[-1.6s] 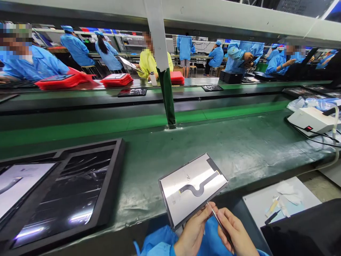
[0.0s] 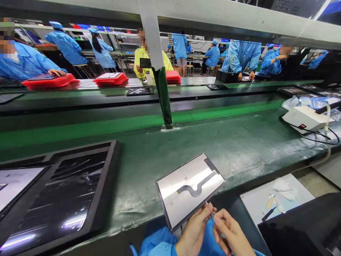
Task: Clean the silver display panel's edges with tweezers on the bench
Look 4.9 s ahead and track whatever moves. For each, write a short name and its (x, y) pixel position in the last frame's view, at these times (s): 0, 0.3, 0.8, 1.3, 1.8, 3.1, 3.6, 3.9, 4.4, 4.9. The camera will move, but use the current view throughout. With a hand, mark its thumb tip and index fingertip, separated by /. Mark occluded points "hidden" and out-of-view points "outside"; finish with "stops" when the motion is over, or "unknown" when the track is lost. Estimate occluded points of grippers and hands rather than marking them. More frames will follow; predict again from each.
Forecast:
metal tweezers: (213, 215) (215, 216) (216, 215) (218, 220) (219, 221) (215, 213) stops

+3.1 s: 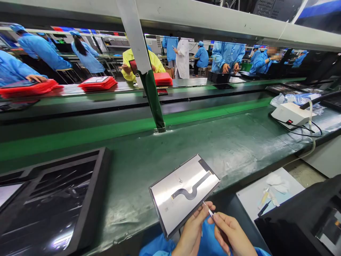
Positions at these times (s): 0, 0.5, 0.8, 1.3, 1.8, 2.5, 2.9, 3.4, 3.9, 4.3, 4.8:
right hand: (214, 211)/(212, 226) (213, 210)/(214, 223) (212, 214)/(214, 226) (214, 210)/(214, 224) (214, 209)/(212, 223) (213, 210)/(215, 222) (214, 208)/(214, 221) stops

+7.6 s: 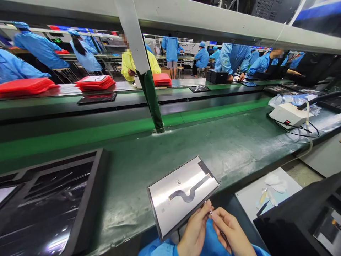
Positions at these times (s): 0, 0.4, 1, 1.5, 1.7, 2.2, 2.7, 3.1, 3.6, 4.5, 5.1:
silver display panel with ribbon cable: (183, 195) (182, 195) (185, 188) stops
metal tweezers: (211, 212) (212, 213) (234, 223) (239, 199) (241, 190) (246, 169) (235, 170) (218, 161) (208, 160) (220, 171) (218, 170)
left hand: (209, 201)/(211, 210) (209, 202)/(211, 207) (223, 221)/(220, 228) unknown
right hand: (213, 210)/(213, 223) (215, 210)/(212, 222) (244, 219)/(237, 219) unknown

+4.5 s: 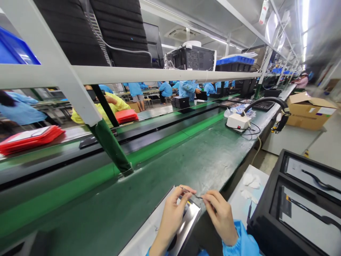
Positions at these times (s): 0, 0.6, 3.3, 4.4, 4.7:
silver display panel with ribbon cable: (160, 231) (160, 231) (160, 231) (156, 228) (152, 225)
metal tweezers: (194, 195) (192, 194) outside hidden hidden
left hand: (191, 191)/(195, 194) (194, 193)/(197, 196) outside outside outside/(137, 251)
right hand: (206, 199)/(200, 200) (200, 198)/(192, 198) (201, 242)/outside (193, 246)/(180, 237) (211, 245)/(186, 230)

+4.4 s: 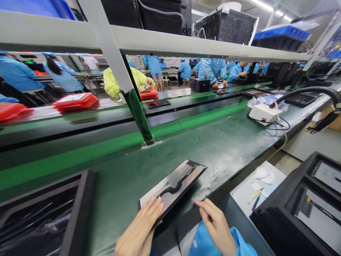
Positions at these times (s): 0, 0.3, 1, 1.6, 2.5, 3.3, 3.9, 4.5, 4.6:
silver display panel with ribbon cable: (173, 189) (170, 186) (181, 200) (182, 200) (185, 183) (185, 182) (185, 182) (185, 188) (185, 188)
metal tweezers: hidden hidden hidden hidden (219, 203) (216, 210) (215, 209) (218, 212) (218, 212)
left hand: (152, 224)/(163, 207) (151, 217)/(160, 201) (190, 235)/(179, 214) (167, 235)/(171, 214) (198, 212)/(200, 200) (192, 214)/(197, 200) (191, 215)/(196, 201) (214, 207)/(220, 205) (216, 206)/(220, 207)
right hand: (202, 211)/(191, 201) (217, 215)/(197, 197) (202, 213)/(200, 228) (194, 214)/(203, 223) (222, 209)/(216, 203) (220, 216)/(216, 217) (218, 213)/(217, 222) (219, 211)/(223, 224) (218, 211)/(220, 222)

